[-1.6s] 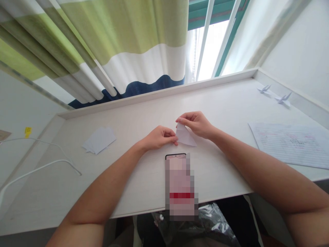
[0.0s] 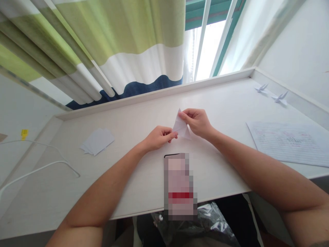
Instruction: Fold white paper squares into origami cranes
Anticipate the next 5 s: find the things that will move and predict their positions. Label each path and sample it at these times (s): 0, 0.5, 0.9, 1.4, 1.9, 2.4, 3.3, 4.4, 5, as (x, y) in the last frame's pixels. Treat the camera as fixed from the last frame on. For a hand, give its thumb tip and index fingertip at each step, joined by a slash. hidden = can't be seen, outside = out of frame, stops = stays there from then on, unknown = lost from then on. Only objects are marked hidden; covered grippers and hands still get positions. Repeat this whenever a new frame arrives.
white paper square: (180, 126) (180, 131) (178, 139) (172, 136) (172, 132) (166, 126) (169, 122) (170, 110) (170, 118)
left hand: (179, 134)/(174, 142) (175, 125)/(173, 126) (173, 121)/(171, 127) (169, 116)/(167, 124) (173, 119)/(168, 130) (162, 113)/(160, 124) (164, 114)/(162, 124) (163, 116)/(156, 112) (170, 120)/(167, 120)
right hand: (179, 112)/(181, 120) (174, 119)/(181, 129) (168, 128)/(177, 135) (168, 127)/(178, 135) (168, 124)/(177, 133) (172, 124)/(176, 132) (177, 113)/(184, 125) (179, 112)/(183, 108) (174, 119)/(179, 118)

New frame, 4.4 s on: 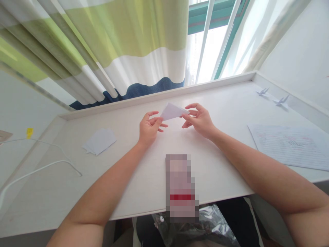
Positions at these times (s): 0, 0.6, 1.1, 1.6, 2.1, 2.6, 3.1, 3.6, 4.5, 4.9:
white paper square: (172, 112) (172, 119) (172, 120) (170, 122) (171, 123) (171, 123) (172, 123) (173, 122) (173, 125) (174, 127)
left hand: (165, 117)/(158, 113) (172, 121)/(169, 122) (172, 121)/(170, 123) (168, 118)/(167, 121) (169, 119)/(167, 124) stops
right hand: (181, 114)/(185, 110) (176, 120)/(180, 119) (176, 119)/(179, 115) (177, 118)/(178, 120) (177, 118)/(180, 122) (178, 116)/(179, 119) (180, 113)/(180, 118) (185, 106)/(180, 116) (179, 113)/(180, 121) (180, 114)/(182, 122)

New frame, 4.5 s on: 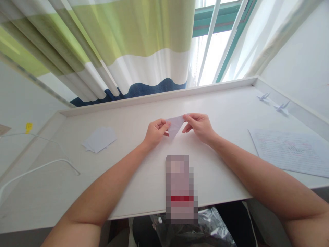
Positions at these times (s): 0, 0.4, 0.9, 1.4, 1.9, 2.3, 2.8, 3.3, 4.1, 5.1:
left hand: (174, 122)/(170, 127) (173, 121)/(171, 126) (173, 120)/(171, 126) (173, 120)/(170, 125) (171, 119)/(169, 125) (174, 121)/(171, 126) (174, 122)/(172, 126) (173, 121)/(171, 125) (171, 119)/(170, 123) (168, 117)/(167, 121)
right hand: (182, 114)/(181, 122) (182, 115)/(183, 123) (184, 112)/(184, 119) (181, 118)/(180, 124) (178, 120)/(177, 127) (183, 114)/(181, 121) (184, 113)/(183, 121) (179, 120)/(180, 129) (176, 125)/(178, 132) (174, 124)/(176, 132)

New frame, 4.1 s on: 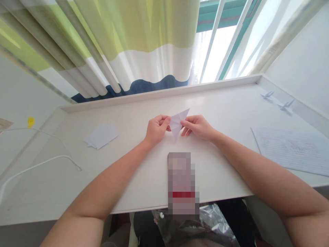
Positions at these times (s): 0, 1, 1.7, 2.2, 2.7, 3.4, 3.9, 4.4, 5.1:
white paper square: (177, 123) (177, 119) (175, 116) (171, 115) (172, 110) (177, 119) (176, 119) (177, 118) (174, 117)
left hand: (174, 116)/(172, 120) (171, 113)/(169, 118) (168, 112)/(166, 118) (165, 111)/(163, 117) (162, 108)/(163, 112) (182, 126)/(180, 125) (182, 128)/(180, 128) (178, 125)/(175, 129) (167, 114)/(175, 122)
right hand: (179, 122)/(180, 129) (177, 121)/(178, 129) (174, 126)/(184, 135) (173, 129)/(182, 134) (181, 120)/(180, 124) (181, 119)/(179, 121) (187, 110)/(185, 120) (183, 117)/(182, 113) (183, 119)/(180, 114)

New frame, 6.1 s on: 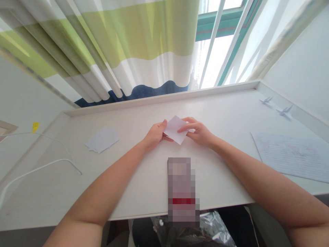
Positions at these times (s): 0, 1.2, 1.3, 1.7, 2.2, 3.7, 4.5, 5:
white paper square: (176, 129) (178, 128) (178, 127) (177, 126) (176, 127) (178, 129) (178, 122) (178, 126)
left hand: (169, 117)/(175, 127) (176, 126)/(172, 127) (176, 128)/(172, 128) (175, 127)/(172, 126) (176, 128)/(170, 123) (172, 127)/(169, 124) (177, 125)/(171, 122) (176, 131)/(176, 126)
right hand: (182, 133)/(179, 134) (180, 125)/(186, 126) (180, 124)/(186, 129) (180, 125)/(184, 128) (181, 125)/(181, 126) (187, 122)/(184, 126) (181, 126)/(181, 127) (184, 123)/(184, 122)

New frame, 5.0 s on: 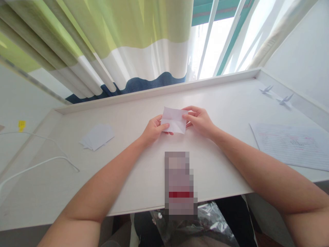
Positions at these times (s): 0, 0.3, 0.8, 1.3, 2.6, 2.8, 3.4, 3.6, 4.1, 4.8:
white paper square: (174, 120) (175, 122) (174, 122) (175, 121) (175, 130) (175, 124) stops
left hand: (173, 125)/(172, 120) (168, 122)/(168, 118) (172, 122)/(172, 122) (172, 124)/(172, 121) (174, 122)/(171, 126) (171, 118)/(169, 122) (175, 124)/(174, 128) (173, 120)/(174, 121) (173, 123)/(173, 125) (174, 124)/(168, 124)
right hand: (181, 117)/(181, 115) (184, 117)/(183, 116) (180, 121)/(178, 117) (181, 118)/(182, 116) (177, 122)/(179, 122) (181, 120)/(177, 117) (177, 119)/(179, 114) (175, 123)/(175, 120) (178, 118)/(178, 119) (176, 123)/(178, 123)

